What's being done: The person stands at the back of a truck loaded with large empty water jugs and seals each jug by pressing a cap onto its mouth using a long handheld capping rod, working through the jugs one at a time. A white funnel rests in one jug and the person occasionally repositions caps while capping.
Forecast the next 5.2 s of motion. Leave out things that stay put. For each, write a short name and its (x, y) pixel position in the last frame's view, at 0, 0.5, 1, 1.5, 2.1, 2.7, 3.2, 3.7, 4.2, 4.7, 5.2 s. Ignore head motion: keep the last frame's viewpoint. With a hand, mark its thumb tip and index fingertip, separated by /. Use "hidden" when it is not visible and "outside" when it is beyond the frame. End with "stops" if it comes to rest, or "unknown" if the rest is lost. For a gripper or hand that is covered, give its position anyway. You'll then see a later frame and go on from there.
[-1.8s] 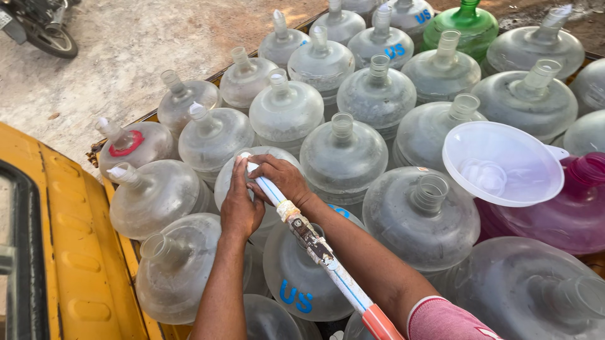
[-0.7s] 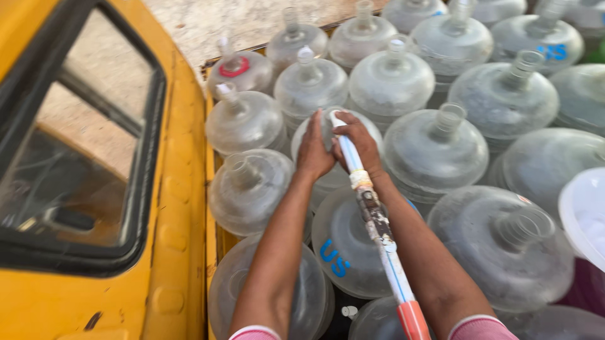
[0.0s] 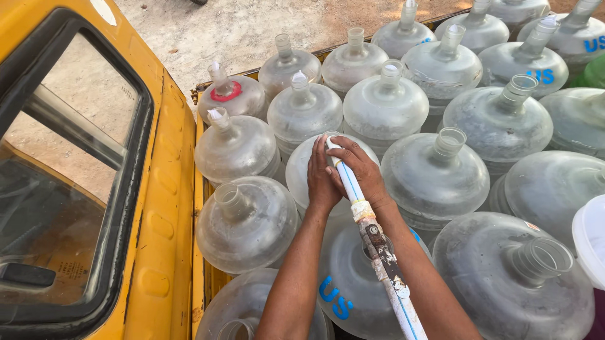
right hand: (329, 172)/(332, 154) (328, 173)/(332, 155) (330, 170)/(332, 153) (334, 168)/(334, 152) (332, 168)/(332, 152) (332, 167)/(333, 152) (333, 167)/(336, 142) stops

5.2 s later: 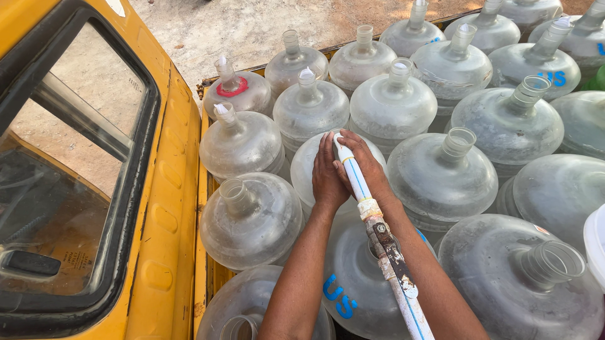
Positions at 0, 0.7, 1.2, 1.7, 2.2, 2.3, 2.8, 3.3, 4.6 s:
right hand: (334, 164)/(338, 139) (334, 164)/(339, 140) (335, 165)/(339, 140) (334, 165)/(339, 140) (334, 164)/(340, 139) (333, 164)/(339, 139) (333, 167)/(339, 138) (429, 222)/(427, 180) (329, 167)/(338, 155)

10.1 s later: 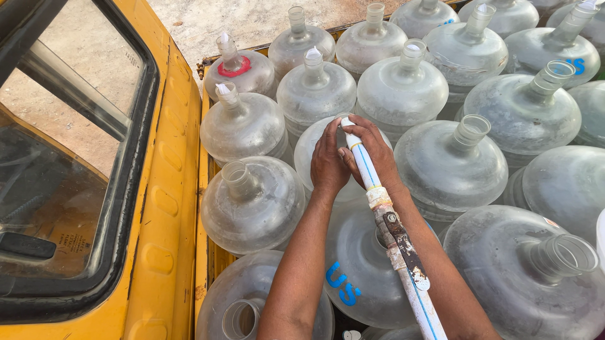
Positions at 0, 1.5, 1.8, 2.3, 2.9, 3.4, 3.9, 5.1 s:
left hand: (349, 150)/(337, 120) (348, 152)/(336, 121) (356, 150)/(341, 117) (347, 138)/(345, 115) stops
right hand: (340, 152)/(347, 130) (341, 156)/(347, 131) (340, 154)/(347, 130) (384, 143)/(386, 102) (384, 118)/(388, 87) (375, 137)/(379, 124) (334, 160)/(349, 134) (333, 161)/(353, 138)

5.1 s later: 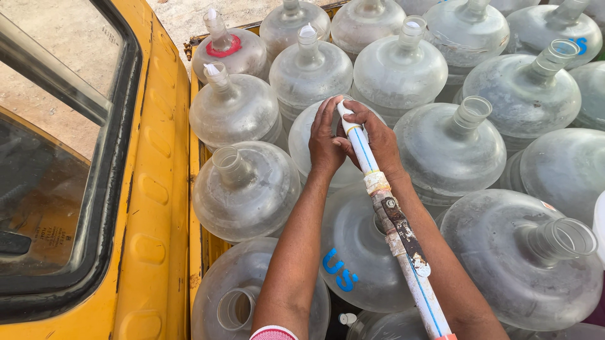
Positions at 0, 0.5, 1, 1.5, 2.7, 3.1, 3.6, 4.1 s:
right hand: (330, 143)/(351, 119) (330, 144)/(349, 119) (330, 146)/(348, 119) (330, 145)/(347, 119) (333, 136)/(344, 109) stops

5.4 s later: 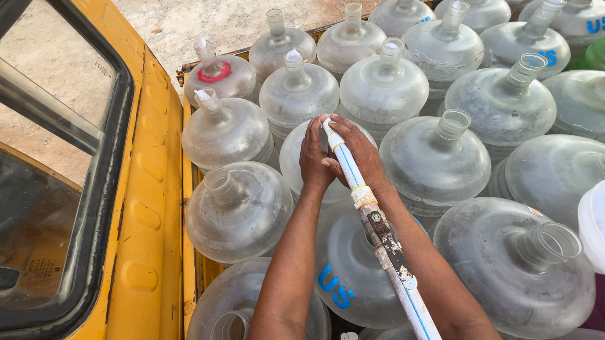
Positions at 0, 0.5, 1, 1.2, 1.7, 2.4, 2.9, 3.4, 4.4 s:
white pipe with metal valve: (372, 218) (370, 218) (371, 217) (373, 218) (388, 217) (383, 219) stops
left hand: (336, 141)/(323, 116) (336, 142)/(323, 117) (334, 140)/(325, 113) (336, 136)/(319, 109) (342, 137)/(336, 112) stops

